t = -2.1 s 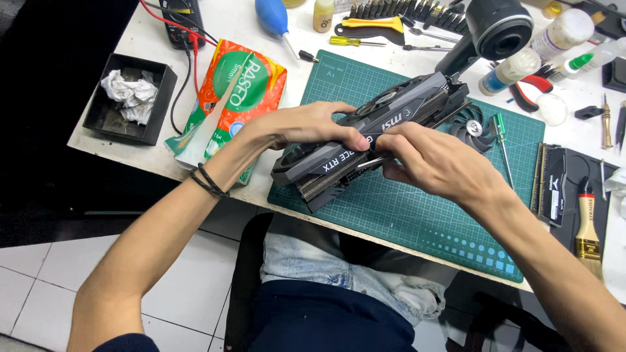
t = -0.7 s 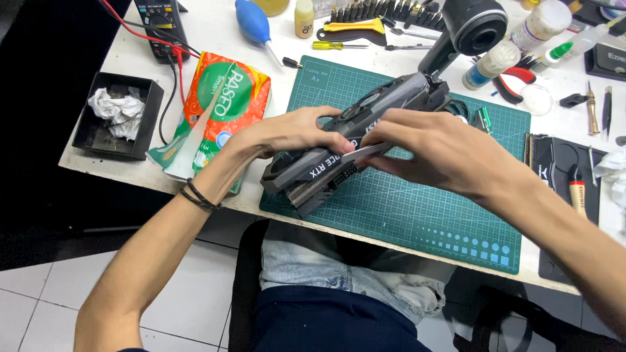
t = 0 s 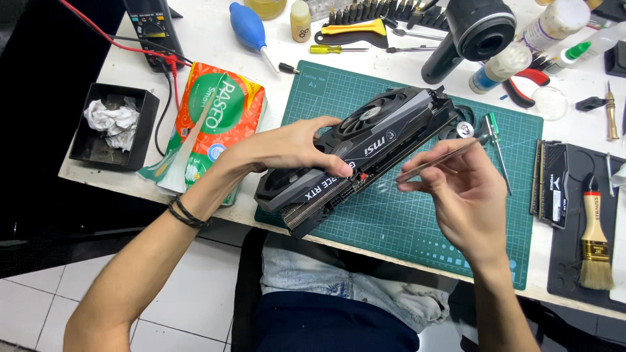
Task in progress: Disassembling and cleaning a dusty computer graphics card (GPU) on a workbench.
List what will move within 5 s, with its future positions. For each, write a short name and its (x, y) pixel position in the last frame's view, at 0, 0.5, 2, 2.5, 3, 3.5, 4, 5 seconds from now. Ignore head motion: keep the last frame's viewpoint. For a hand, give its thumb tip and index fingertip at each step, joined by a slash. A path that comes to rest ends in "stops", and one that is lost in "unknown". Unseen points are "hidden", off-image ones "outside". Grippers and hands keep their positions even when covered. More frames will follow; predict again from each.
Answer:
curved silver tweezers: (437, 161) (401, 156) (414, 146) (413, 165) (410, 184) (421, 193) (428, 163) (364, 180)
right hand: (427, 166)/(426, 161) (383, 166)/(394, 155) (395, 144)/(401, 148) (391, 160)/(401, 161) (392, 183)/(403, 176) (397, 192)/(409, 190) (418, 159)/(422, 156) (346, 186)/(355, 172)

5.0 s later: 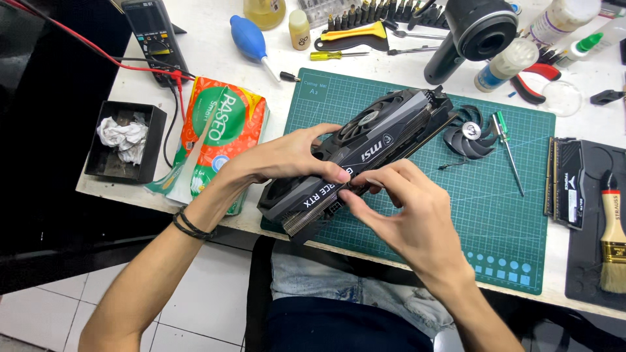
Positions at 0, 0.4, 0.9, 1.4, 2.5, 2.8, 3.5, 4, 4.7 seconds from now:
graphics card with finned heatsink: (367, 175) (361, 180) (356, 186) (345, 189) (374, 180) (373, 177) (369, 171) (368, 172) (365, 176)
curved silver tweezers: (364, 188) (359, 173) (356, 183) (331, 162) (455, 194) (488, 210) (395, 176) (404, 162) (394, 157)
left hand: (346, 176)/(353, 137) (345, 176)/(352, 137) (345, 179)/(354, 141) (340, 175)/(352, 146) (366, 176)/(347, 129) (363, 170)/(349, 128) (359, 164)/(354, 131) (355, 163)/(352, 131) (352, 166)/(355, 137)
right hand: (346, 194)/(355, 180) (350, 191)/(361, 185) (388, 192)/(375, 195) (353, 154)/(348, 156) (432, 187)/(411, 190) (475, 209)/(434, 204) (391, 180)/(396, 175) (385, 165)/(387, 162) (395, 148)/(396, 160)

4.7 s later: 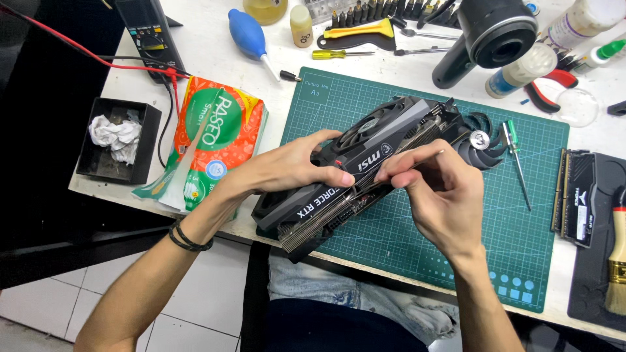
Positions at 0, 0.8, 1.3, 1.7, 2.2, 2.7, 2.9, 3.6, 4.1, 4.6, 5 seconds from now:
curved silver tweezers: (396, 174) (415, 164) (421, 159) (392, 167) (386, 158) (381, 153) (387, 160) (384, 172) (393, 166) (451, 178) (361, 193)
left hand: (351, 181)/(356, 146) (348, 218)/(346, 134) (339, 208)/(345, 134) (335, 207)/(345, 139) (334, 208)/(345, 139) (335, 204)/(344, 137) (335, 204)/(344, 133) (337, 207)/(346, 136) stops
right hand: (397, 164)/(398, 177) (408, 162)/(408, 163) (410, 154)/(410, 156) (379, 170)/(383, 169) (370, 161)/(377, 164) (369, 155)/(373, 162) (378, 162)/(376, 168) (381, 169)/(370, 180) (381, 165)/(381, 174) (438, 164)/(421, 168) (349, 209)/(344, 195)

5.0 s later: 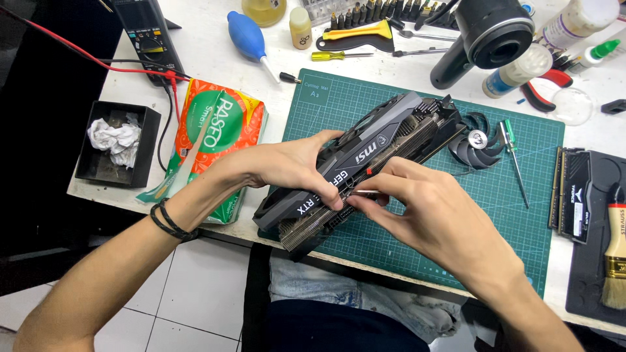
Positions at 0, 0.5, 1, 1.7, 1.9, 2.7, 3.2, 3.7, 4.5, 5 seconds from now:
black MSI fan shroud: (339, 159) (341, 159) (357, 176) (386, 200) (390, 204) (493, 239) outside outside outside (605, 233)
graphics card with finned heatsink: (367, 183) (368, 182) (377, 199) (386, 210) (384, 210) (360, 198) stops
curved silver tweezers: (366, 192) (373, 177) (411, 211) (421, 230) (426, 231) (519, 251) (522, 246) stops
left hand: (340, 209)/(348, 137) (340, 207)/(352, 143) (360, 227)/(356, 139) (395, 241)/(358, 142) (394, 247)/(357, 138) (455, 270)/(457, 142) (599, 349)/(608, 221) outside/(595, 260) (506, 305)/(512, 254) (536, 294)/(533, 249)
right hand: (354, 207)/(348, 193) (361, 200)/(372, 195) (396, 203)/(398, 237) (414, 226)/(413, 259) (415, 226)/(412, 255) (510, 266)/(518, 229) outside (545, 312)/outside outside (542, 245)/outside

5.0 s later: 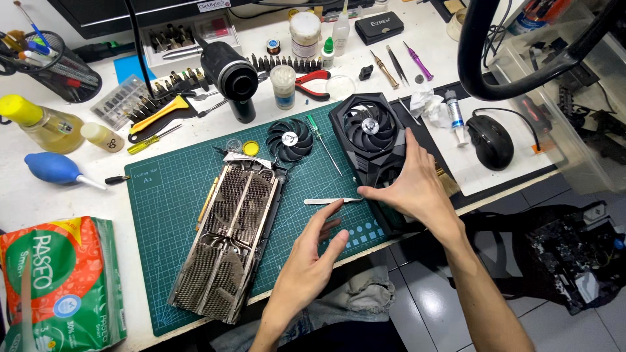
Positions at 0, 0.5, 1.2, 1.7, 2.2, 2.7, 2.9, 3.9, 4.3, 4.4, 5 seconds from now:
black MSI fan shroud: (381, 161) (357, 172) (340, 182) (360, 178) (385, 167) (384, 162) stops
graphics card with finned heatsink: (228, 240) (228, 240) (228, 240) (228, 240) (228, 240) (228, 240) (228, 240) (228, 240) (243, 215) (238, 220) (237, 229)
curved silver tweezers: (330, 201) (330, 201) (330, 201) (330, 201) (330, 201) (330, 201) (330, 201) (330, 201) (330, 201) (330, 201) (289, 203)
black RAM sticks: hidden hidden (366, 137) (377, 126) (562, 210) (624, 272) (601, 252) hidden hidden hidden hidden
left hand: (346, 232)/(344, 201) (354, 171)/(343, 158) (319, 182)/(311, 166) (340, 177)/(332, 165) (369, 161)/(360, 160) (374, 161)/(355, 162) (373, 160)/(349, 161) (321, 180)/(299, 158) (278, 234)/(210, 188) (279, 234)/(213, 185) (248, 234)/(194, 179)
right hand: (362, 191)/(414, 129) (345, 211)/(396, 132) (365, 159)/(387, 141) (385, 146)/(392, 140) (571, 224)/(564, 211) (618, 274)/(620, 277) (597, 256)/(610, 262) unknown

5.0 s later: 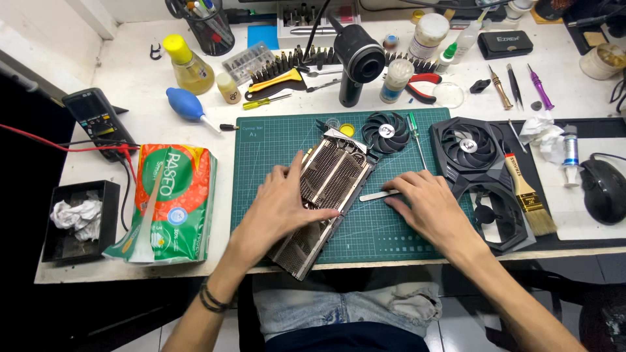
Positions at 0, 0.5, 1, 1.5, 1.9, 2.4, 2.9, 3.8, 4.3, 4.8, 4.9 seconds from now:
graphics card with finned heatsink: (316, 205) (313, 205) (312, 208) (310, 209) (301, 223) (334, 208) (334, 205) (338, 210) (349, 208) (332, 226) (332, 223)
curved silver tweezers: (383, 195) (408, 168) (408, 168) (408, 168) (408, 168) (408, 168) (408, 168) (411, 149) (307, 153) stops
green-handled screwdriver: (417, 137) (417, 137) (417, 137) (417, 137) (417, 137) (417, 137) (417, 137) (417, 137) (417, 137) (417, 137) (413, 121)
left hand: (333, 212)/(297, 149) (297, 163)/(292, 155) (326, 121)/(329, 119) (330, 139)/(331, 129) (308, 144)/(308, 135) (262, 196)/(252, 193) (260, 233)/(254, 232) (265, 245)/(264, 240) (276, 245)/(275, 239) (259, 260)/(256, 251) (258, 259)/(255, 252)
right hand: (391, 199)/(388, 189) (379, 211)/(383, 194) (317, 290)/(305, 285) (296, 282)/(284, 286) (312, 301)/(302, 306) (406, 213)/(407, 236) (396, 175)/(414, 188) (418, 175)/(420, 166) (321, 158)/(322, 149) (379, 170)/(370, 161) (381, 164)/(372, 158)

